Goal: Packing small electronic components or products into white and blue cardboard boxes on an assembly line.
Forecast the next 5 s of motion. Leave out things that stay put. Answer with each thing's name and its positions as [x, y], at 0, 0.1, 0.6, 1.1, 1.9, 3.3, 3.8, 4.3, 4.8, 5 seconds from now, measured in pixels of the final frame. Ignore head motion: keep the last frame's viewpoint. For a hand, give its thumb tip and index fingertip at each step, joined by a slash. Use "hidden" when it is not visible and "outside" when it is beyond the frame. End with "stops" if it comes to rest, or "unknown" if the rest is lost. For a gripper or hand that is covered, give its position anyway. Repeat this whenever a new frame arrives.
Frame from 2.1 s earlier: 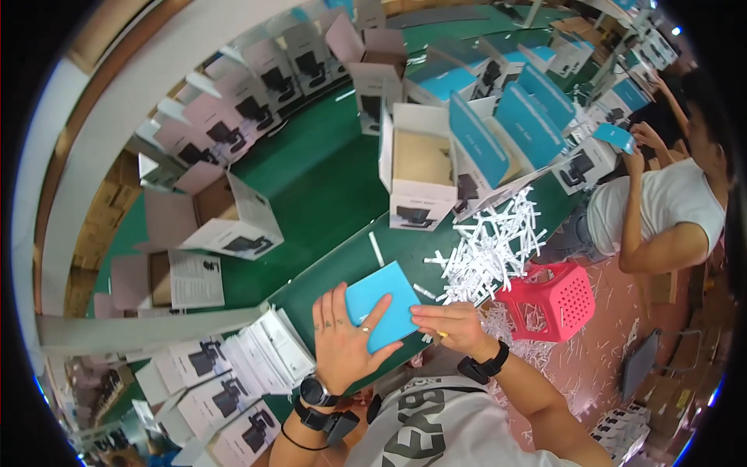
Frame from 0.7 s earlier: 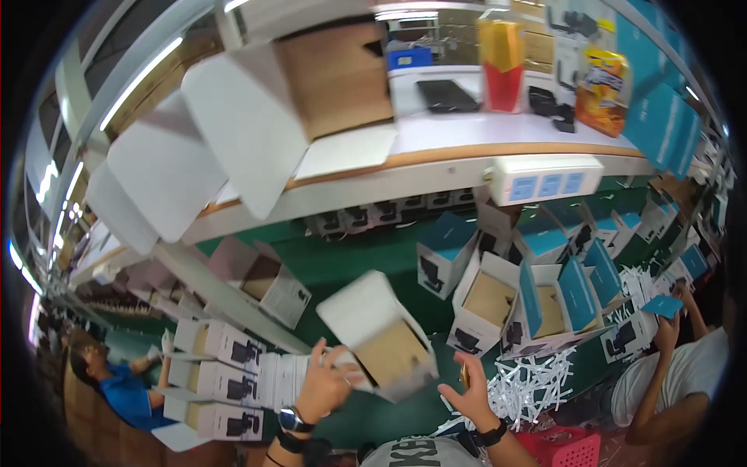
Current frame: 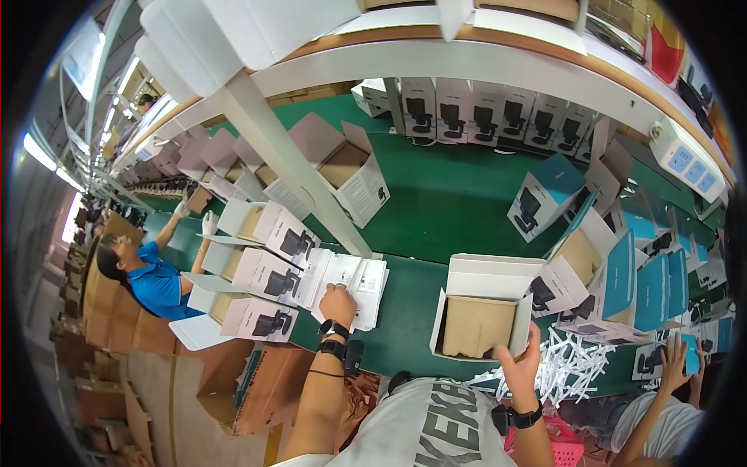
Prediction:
white instruction leaflet: [345, 286] [344, 286] [400, 339] [432, 315] hidden hidden hidden hidden hidden hidden
small yellow knife: [525, 361] [523, 364] [521, 372] [535, 366] [537, 317] [570, 350] [473, 302] [472, 302] [452, 307] [520, 323]
left hand: [351, 292]/[342, 290] [349, 290]/[342, 291] [402, 350]/[375, 319] [442, 338]/[427, 295] [479, 368]/[496, 316] [477, 366]/[498, 330] [473, 368]/[493, 345] [470, 365]/[491, 346] [464, 368]/[481, 349] [467, 363]/[487, 344]
right hand: [508, 341]/[520, 324] [512, 360]/[519, 344] [510, 370]/[512, 362] [520, 363]/[522, 355] [532, 316]/[536, 310] [563, 349]/[568, 343] [468, 306]/[471, 299] [466, 304]/[470, 299] [449, 312]/[451, 302] [502, 319]/[507, 310]

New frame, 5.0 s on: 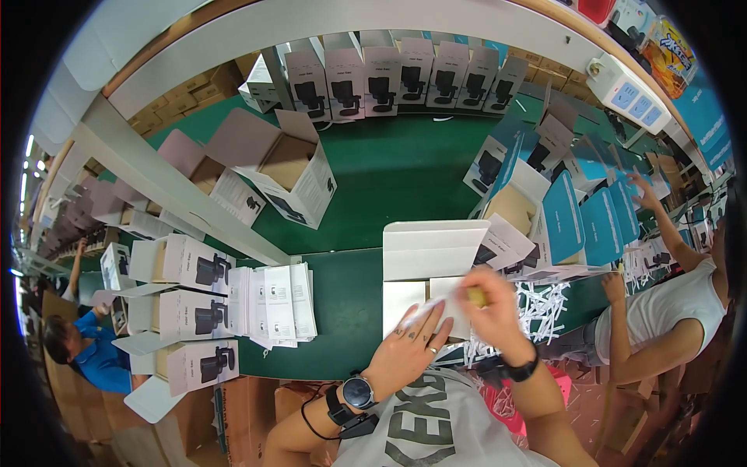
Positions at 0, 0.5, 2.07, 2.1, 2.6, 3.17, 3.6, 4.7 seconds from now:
white and blue cardboard box: [426, 294] [417, 300] [418, 326] [418, 326] [416, 324] [407, 317] [417, 317] [425, 311]
small yellow knife: [476, 297] [504, 283] [407, 310] [405, 306] [406, 314] [453, 333] [466, 337] [467, 353]
left hand: [429, 348]/[444, 323] [416, 343]/[433, 318] [416, 355]/[420, 325] [416, 355]/[420, 325] [414, 359]/[419, 328] [417, 354]/[418, 328] [419, 349]/[418, 320] [397, 351]/[396, 326]
right hand: [455, 298]/[458, 287] [485, 276]/[471, 260] [402, 328]/[395, 318] [399, 323]/[393, 312] [398, 329]/[392, 318] [447, 347]/[446, 336] [443, 344]/[435, 316] [444, 353]/[454, 329]

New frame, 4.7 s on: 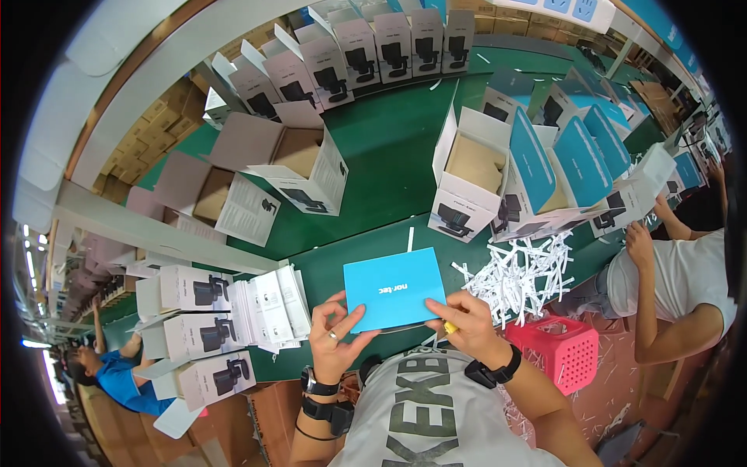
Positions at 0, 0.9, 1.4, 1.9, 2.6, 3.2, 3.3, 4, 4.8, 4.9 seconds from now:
white and blue cardboard box: [394, 290] [396, 281] [400, 284] [395, 275] [392, 136] [411, 145] stops
white and blue cardboard box: [301, 165] [301, 165] [301, 165] [301, 165] [301, 165] [326, 195] [341, 242] [412, 256] [390, 290] [391, 290]
white instruction leaflet: hidden hidden hidden hidden hidden hidden hidden [267, 306] [316, 339] [327, 338]
small yellow knife: [449, 327] [444, 328] [450, 322] [451, 307] [449, 299] [447, 292] [428, 262] hidden hidden hidden
left hand: [378, 334]/[366, 310] [417, 328]/[411, 277] [400, 327]/[395, 276] [387, 330]/[388, 280] [407, 154]/[384, 129] [322, 232]/[319, 226] [332, 309]/[326, 303] [283, 311]/[271, 310] [339, 345]/[292, 319] [352, 345]/[301, 316]
right hand: [427, 330]/[428, 304] [430, 323]/[427, 309] [432, 320]/[430, 304] [435, 306]/[430, 293] [491, 315]/[483, 312] [432, 295]/[430, 280] [402, 274]/[409, 241] [441, 274]/[448, 273] [429, 293]/[430, 282] [431, 295]/[432, 282]

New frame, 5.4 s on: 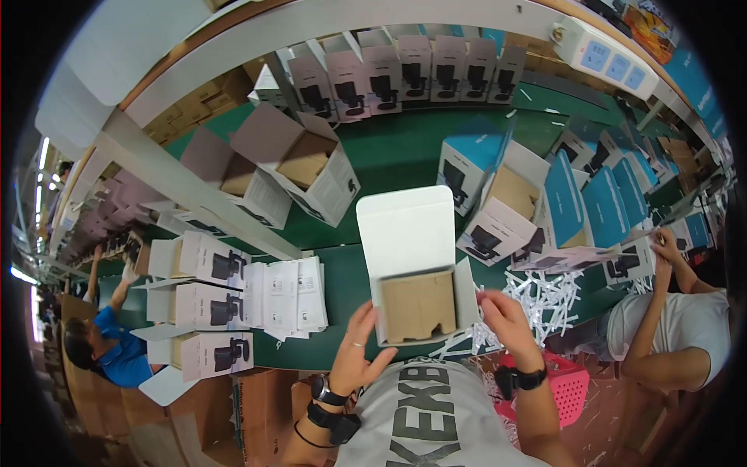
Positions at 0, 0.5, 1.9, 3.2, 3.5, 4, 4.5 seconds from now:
white and blue cardboard box: [417, 297] [408, 287] [407, 273] [408, 286] [405, 304] [397, 326] [394, 315]
small yellow knife: hidden [472, 290] [408, 278] [469, 258] [474, 315] [372, 301] [392, 312]
left hand: [403, 363]/[371, 306] [431, 340]/[432, 294] [417, 342]/[425, 312] [414, 341]/[425, 308] [416, 345]/[414, 310] [404, 343]/[402, 318] [404, 349]/[403, 314]
right hand: [471, 323]/[471, 306] [461, 288]/[464, 281] [407, 283]/[408, 274] [465, 269]/[467, 251] [476, 301]/[453, 293] [366, 313]/[362, 305] [380, 333]/[378, 324]

